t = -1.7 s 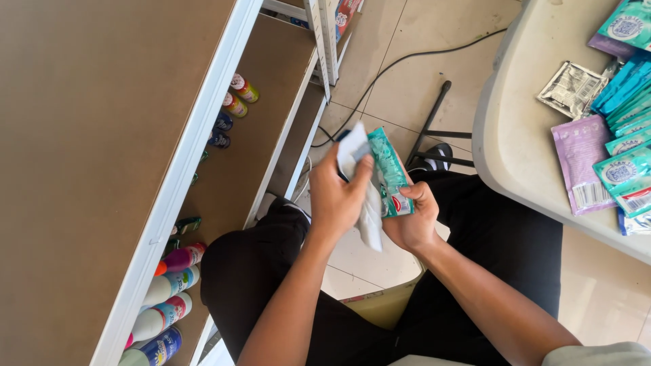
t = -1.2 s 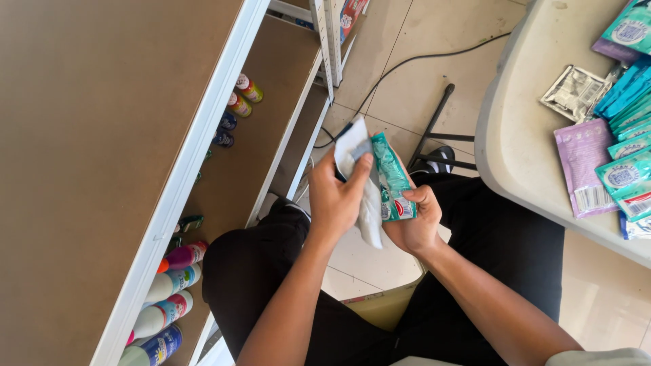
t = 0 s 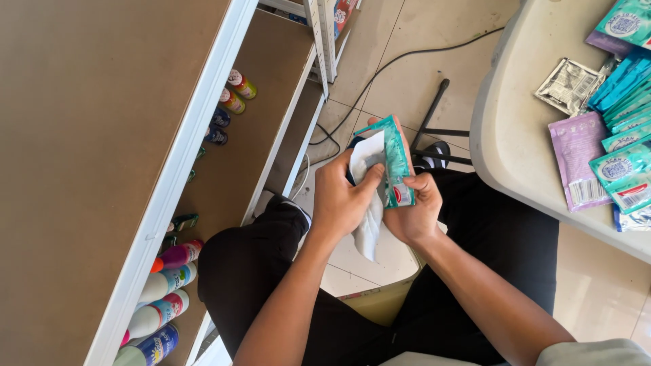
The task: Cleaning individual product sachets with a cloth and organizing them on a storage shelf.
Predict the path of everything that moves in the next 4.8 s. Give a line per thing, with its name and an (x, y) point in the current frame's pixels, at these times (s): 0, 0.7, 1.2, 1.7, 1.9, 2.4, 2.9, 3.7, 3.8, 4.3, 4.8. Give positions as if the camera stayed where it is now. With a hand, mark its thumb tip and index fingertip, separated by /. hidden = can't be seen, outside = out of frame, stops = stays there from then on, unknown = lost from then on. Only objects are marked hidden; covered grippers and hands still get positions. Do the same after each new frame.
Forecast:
teal Colgate toothpaste sachet: (394, 163) (393, 157) (397, 152) (399, 152) (397, 170) (393, 175) (387, 174) (386, 180) (380, 183) (376, 186) (382, 186)
white and blue sock-like cloth: (368, 178) (385, 167) (393, 177) (393, 176) (372, 154) (366, 157) (350, 161) (357, 161) (348, 157) (350, 150) (366, 150)
left hand: (384, 172)/(377, 175) (385, 191)/(388, 182) (386, 203)/(397, 190) (387, 202)/(395, 192) (371, 178)/(379, 166) (374, 172)/(370, 164) (363, 153)/(352, 151) (366, 162)/(359, 155) (363, 159)/(356, 152) (364, 155)/(357, 143) (369, 177)/(378, 155)
right hand: (405, 181)/(400, 181) (419, 174)/(404, 169) (429, 168)/(407, 166) (434, 169)/(406, 164) (426, 179)/(393, 162) (418, 183)/(391, 174) (418, 186)/(389, 174) (412, 191)/(380, 172) (407, 193)/(374, 171) (398, 191)/(360, 170) (410, 185)/(382, 183)

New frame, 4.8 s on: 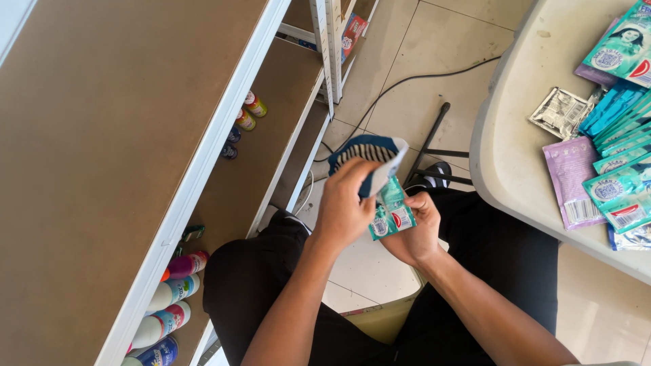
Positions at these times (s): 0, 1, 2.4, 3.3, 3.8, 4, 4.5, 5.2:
teal Colgate toothpaste sachet: (387, 197) (390, 189) (396, 182) (399, 171) (394, 169) (398, 168) (389, 185) (395, 195)
white and blue sock-like cloth: (371, 163) (357, 173) (368, 167) (402, 191) (405, 194) (398, 196) (393, 181) (383, 173)
left hand: (374, 189)/(382, 167) (368, 158)/(363, 153) (380, 165)/(377, 159) (386, 210)/(413, 205) (386, 214)/(416, 211) (375, 217)/(405, 213) (396, 195)/(412, 191) (389, 186)/(401, 178)
right hand: (413, 197)/(386, 195) (407, 208)/(377, 175) (420, 199)/(394, 181) (460, 161)/(394, 158) (451, 167)/(385, 158) (456, 169)/(395, 143) (452, 174)/(388, 182) (444, 171)/(377, 166)

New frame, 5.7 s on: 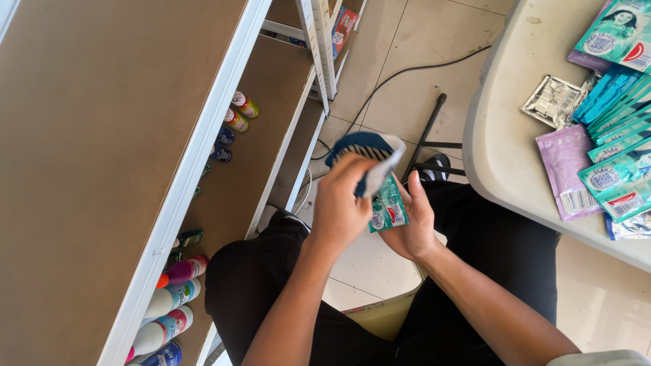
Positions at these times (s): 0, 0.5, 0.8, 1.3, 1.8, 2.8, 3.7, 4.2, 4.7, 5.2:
teal Colgate toothpaste sachet: (384, 195) (390, 200) (388, 191) (381, 195) (386, 191) (384, 180) (392, 166) (395, 169) stops
white and blue sock-like cloth: (368, 162) (373, 173) (369, 180) (363, 181) (366, 181) (381, 176) (383, 172) (377, 193) stops
left hand: (367, 178)/(379, 165) (385, 186)/(383, 169) (379, 163)/(372, 167) (372, 161)/(367, 161) (378, 163)/(372, 157) (392, 191)/(396, 176) (369, 199)/(391, 180) (388, 179)/(382, 178) (393, 174)/(385, 179) (396, 182)/(382, 174)
right hand: (416, 179)/(373, 159) (412, 184)/(374, 162) (409, 186)/(376, 159) (401, 191)/(371, 159) (409, 184)/(368, 161) (429, 170)/(381, 135) (467, 152)/(382, 153) (458, 164)/(392, 142) (438, 173)/(392, 154) (428, 176)/(395, 157)

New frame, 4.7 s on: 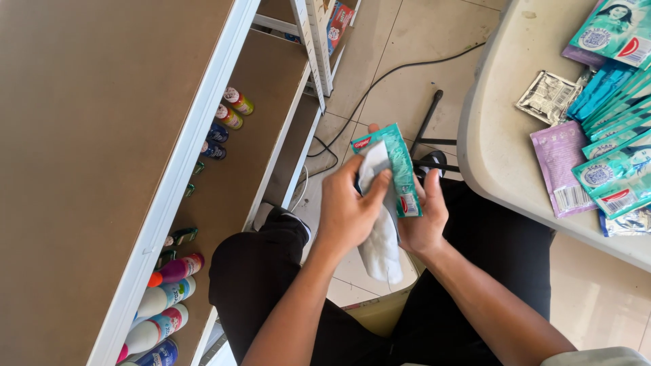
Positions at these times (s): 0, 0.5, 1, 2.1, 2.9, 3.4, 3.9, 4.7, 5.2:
teal Colgate toothpaste sachet: (395, 171) (394, 173) (397, 175) (391, 183) (390, 169) (387, 170) (385, 164) (389, 181) (379, 188)
white and blue sock-like cloth: (376, 195) (378, 193) (367, 184) (355, 170) (380, 174) (383, 178) (391, 192) (374, 181) (349, 161)
left hand: (392, 175)/(384, 179) (395, 183)/(381, 175) (375, 172)/(366, 164) (364, 172)/(358, 162) (370, 196)/(387, 185) (373, 203)/(392, 193) (380, 210)/(400, 203) (389, 190)/(382, 176) (359, 147)/(349, 139)
right hand: (437, 173)/(392, 154) (428, 176)/(394, 157) (412, 194)/(388, 166) (416, 195)/(383, 133) (422, 185)/(387, 129) (449, 152)/(381, 130) (446, 161)/(386, 135) (430, 174)/(383, 153) (413, 183)/(373, 149)

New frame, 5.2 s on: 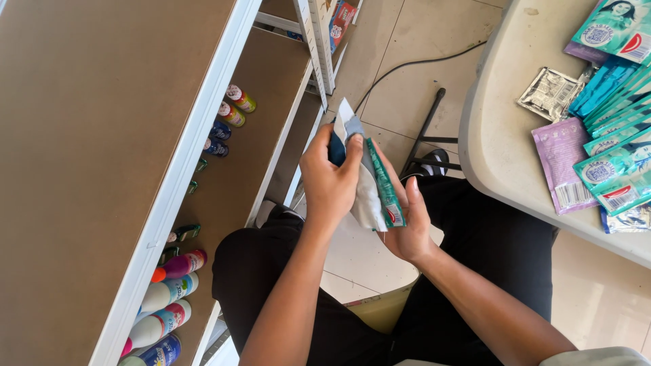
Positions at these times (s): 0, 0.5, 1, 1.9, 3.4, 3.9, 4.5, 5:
teal Colgate toothpaste sachet: (382, 184) (392, 156) (385, 179) (370, 189) (383, 190) (384, 191) (386, 191) (383, 181)
white and blue sock-like cloth: (352, 158) (396, 184) (345, 153) (335, 184) (355, 167) (360, 158) (368, 162) (381, 173)
left hand: (363, 143)/(352, 135) (412, 208)/(407, 186) (357, 147)/(351, 137) (356, 164)/(347, 153) (366, 159)/(363, 152) (371, 174)/(373, 157) (371, 181)/(380, 164) (385, 188)/(393, 176)
right hand: (417, 178)/(376, 145) (450, 158)/(399, 155) (407, 182)/(380, 166) (382, 183)/(369, 140) (410, 156)/(368, 146) (413, 153)/(367, 150) (417, 146)/(363, 141) (421, 141)/(367, 129)

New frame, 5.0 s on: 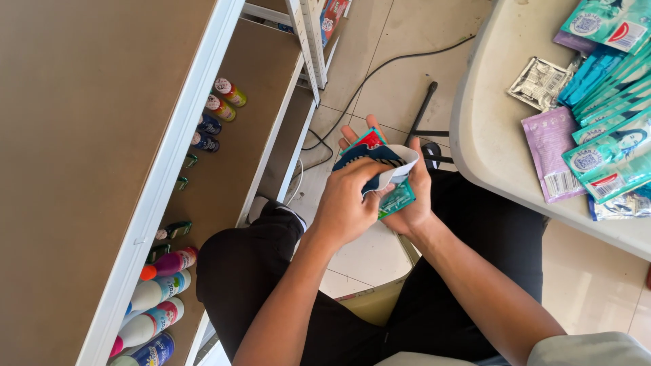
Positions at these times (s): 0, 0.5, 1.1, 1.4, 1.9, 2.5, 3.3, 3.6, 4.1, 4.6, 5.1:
teal Colgate toothpaste sachet: (381, 176) (380, 176) (377, 167) (382, 165) (391, 169) (393, 160) (392, 176) (390, 180) (381, 191) (383, 187) (381, 180)
white and blue sock-like cloth: (379, 168) (383, 171) (402, 183) (396, 184) (385, 171) (394, 192) (359, 170) (356, 166) (358, 146) (359, 151) (349, 150)
left hand: (384, 183)/(392, 171) (386, 187)/(397, 175) (398, 201)/(418, 193) (383, 202)/(408, 196) (370, 196)/(400, 184) (374, 215)/(405, 202) (371, 157)/(361, 154) (367, 158)/(359, 153) (357, 158)/(381, 154) (352, 178)/(369, 156) (354, 166)/(366, 148)
right hand: (421, 136)/(366, 123) (420, 134)/(369, 124) (429, 139)/(368, 120) (440, 140)/(376, 116) (448, 144)/(383, 112) (452, 140)/(393, 111) (403, 184)/(382, 164) (405, 186)/(382, 168) (400, 187)/(377, 179) (406, 185)/(383, 176) (415, 163)/(374, 156)

